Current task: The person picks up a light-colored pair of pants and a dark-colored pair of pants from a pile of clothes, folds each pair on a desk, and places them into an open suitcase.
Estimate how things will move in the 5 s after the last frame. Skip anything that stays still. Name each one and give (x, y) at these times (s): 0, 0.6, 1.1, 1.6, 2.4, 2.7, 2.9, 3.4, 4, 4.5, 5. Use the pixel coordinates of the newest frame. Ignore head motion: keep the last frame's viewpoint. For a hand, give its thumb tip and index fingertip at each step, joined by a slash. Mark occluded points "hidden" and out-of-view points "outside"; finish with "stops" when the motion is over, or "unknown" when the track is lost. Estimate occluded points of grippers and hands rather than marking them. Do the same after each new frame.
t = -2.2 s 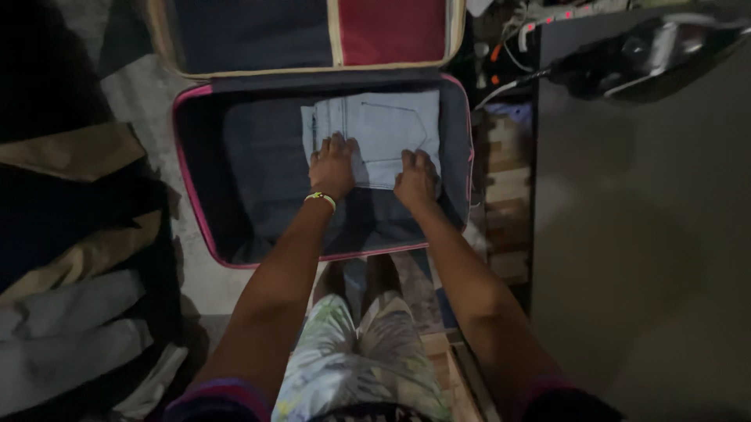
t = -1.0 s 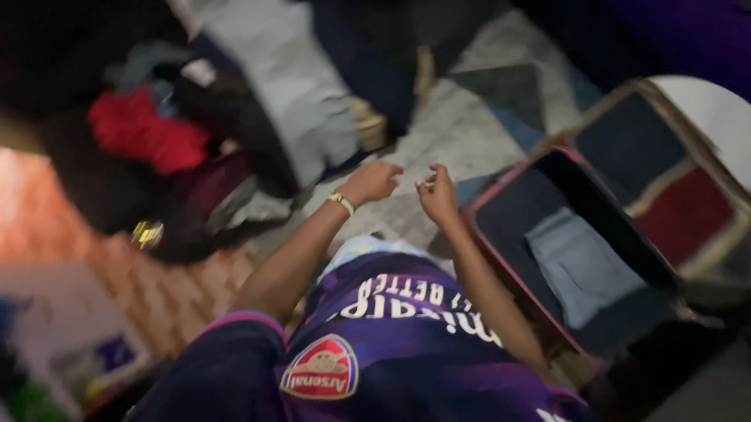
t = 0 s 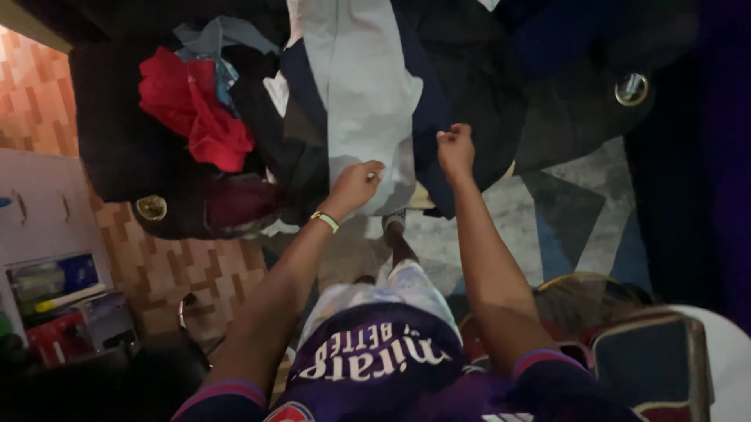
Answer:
dark navy pants: (432, 117) (378, 121) (364, 142) (417, 178) (457, 133) (567, 252) (573, 351) outside outside outside outside
light grey pants: (370, 105) (370, 105) (298, 142) (241, 366) (241, 366) (241, 366) (241, 366) (241, 366) (241, 366) hidden hidden
left hand: (378, 176)/(381, 166) (377, 158)/(378, 159) (336, 113)/(343, 118) (369, 97)/(402, 97) (348, 158)/(368, 149) (517, 232)/(525, 233) (590, 269)/(630, 276) (673, 377)/(734, 398) outside outside outside
right hand: (438, 135)/(451, 129) (383, 143)/(386, 146) (328, 211)/(334, 217) (518, 161)/(482, 135) (489, 136)/(440, 99) outside/(666, 237) (736, 393)/(668, 299) outside outside outside outside

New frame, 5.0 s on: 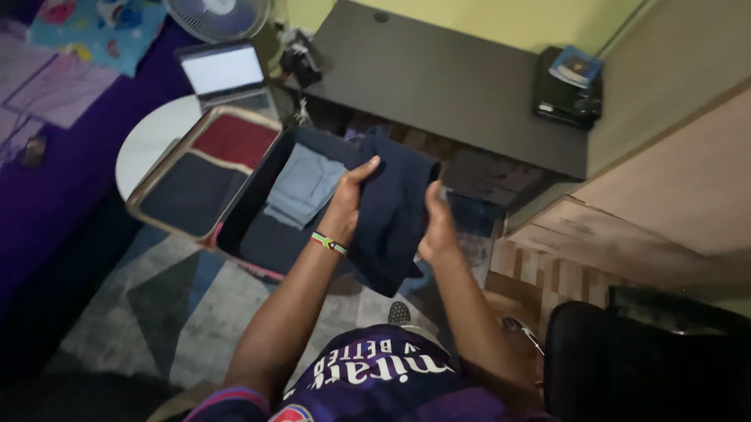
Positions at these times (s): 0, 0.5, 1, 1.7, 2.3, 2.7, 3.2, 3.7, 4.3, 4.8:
dark navy pants: (393, 211) (451, 195) (432, 180) (425, 141) (450, 88) (453, 79) (473, 69) (462, 76) (436, 74) (426, 48)
left hand: (378, 161)/(394, 165) (394, 180)/(437, 193) (414, 152)/(426, 148) (380, 109)/(396, 103) (422, 90)/(430, 87) (429, 73)/(421, 80) (496, 86)/(469, 72) (433, 93)/(401, 89) (415, 102)/(383, 108) (416, 59)/(425, 56)
right hand: (431, 185)/(405, 179) (473, 164)/(452, 159) (456, 208)/(441, 198) (474, 152)/(478, 141) (512, 56)/(518, 31) (510, 66)/(511, 40) (484, 41)/(477, 53) (470, 35)/(476, 24) (460, 57)/(476, 29) (423, 56)/(418, 46)

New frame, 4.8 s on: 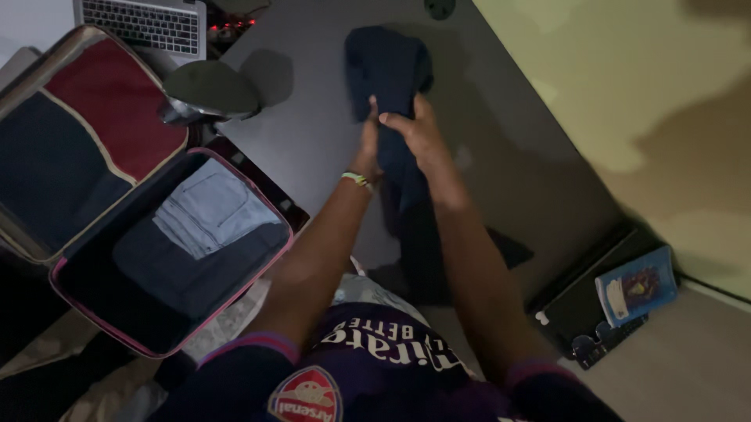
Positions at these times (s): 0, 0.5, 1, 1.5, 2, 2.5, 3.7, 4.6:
dark navy pants: (394, 103) (398, 87) (400, 103) (405, 109) (405, 95) (405, 95) (361, 118) (335, 125)
left hand: (382, 101)/(395, 99) (316, 101)/(327, 107) (402, 126)/(378, 116) (329, 159)/(315, 154) (395, 119)/(375, 86) (381, 135)/(356, 104) (386, 205)/(378, 192) (383, 199)/(384, 202)
right hand: (383, 117)/(386, 97) (350, 153)/(344, 126) (431, 114)/(451, 105) (483, 66)/(498, 47) (421, 93)/(442, 61) (414, 106)/(424, 81) (391, 187)/(398, 180) (430, 233)/(449, 219)

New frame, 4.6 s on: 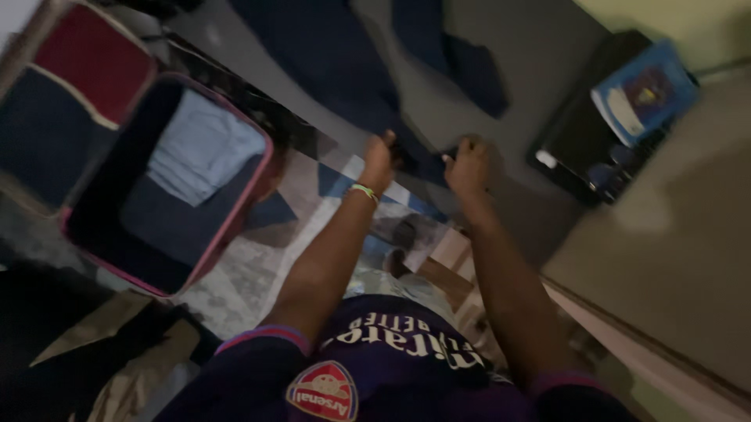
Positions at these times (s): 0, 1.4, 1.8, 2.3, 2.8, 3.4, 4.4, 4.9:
dark navy pants: (329, 53) (342, 24) (350, 5) outside outside outside outside outside
left hand: (391, 133)/(393, 137) (407, 94)/(404, 96) (442, 5)/(442, 13) outside outside outside outside outside
right hand: (446, 161)/(464, 143) (449, 108)/(471, 82) (441, 36)/(456, 16) (440, 56)/(451, 44) (604, 21)/(587, 5) (529, 3)/outside outside outside

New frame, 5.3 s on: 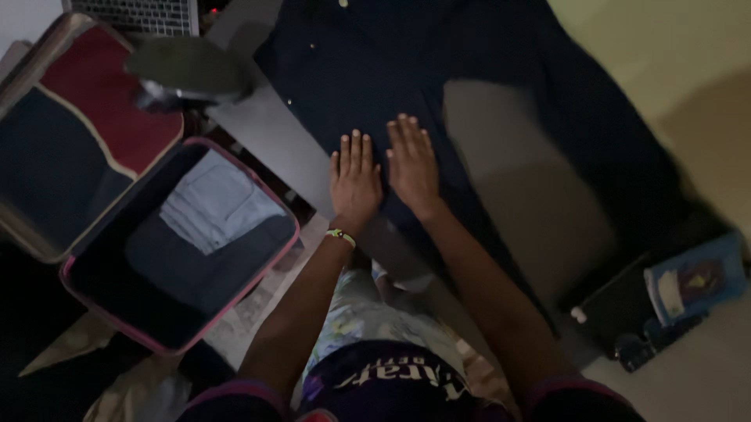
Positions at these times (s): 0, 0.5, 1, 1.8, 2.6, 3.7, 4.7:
dark navy pants: (434, 82) (434, 82) (434, 82) (425, 130) (496, 126) (450, 125) (450, 125)
left hand: (379, 165)/(365, 133) (433, 208)/(429, 174) (463, 230)/(459, 196) (381, 184)/(365, 164) (373, 133)/(360, 126) (457, 39)/(417, 8) (204, 162)/(139, 123)
right hand: (390, 147)/(396, 121) (449, 217)/(456, 192) (482, 257)/(492, 233) (457, 226)/(466, 208) (386, 106)/(388, 86) (509, 111)/(525, 92) (267, 110)/(243, 64)

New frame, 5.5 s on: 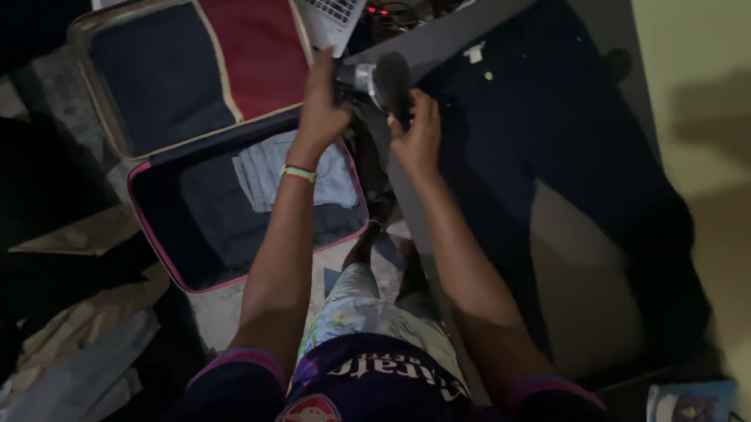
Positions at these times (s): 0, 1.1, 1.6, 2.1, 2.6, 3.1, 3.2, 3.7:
dark navy pants: (540, 164) (520, 112) (518, 120) (498, 148) (511, 132) (498, 161) (497, 153) (483, 159)
black and silver clothes iron: (378, 84) (352, 19) stops
left hand: (343, 100)/(333, 51) (514, 70)/(508, 41) (506, 47)/(504, 40) (482, 14)/(507, 24) (469, 35)/(460, 36) (459, 58)/(436, 56) (465, 55)/(453, 48) (468, 60)/(454, 67)
right hand: (391, 121)/(411, 91) (583, 72)/(631, 43) (578, 51)/(600, 27) (509, 71)/(523, 21) (470, 122)/(490, 76) (503, 168)/(512, 178) (508, 174)/(505, 185) (550, 126)/(534, 144)

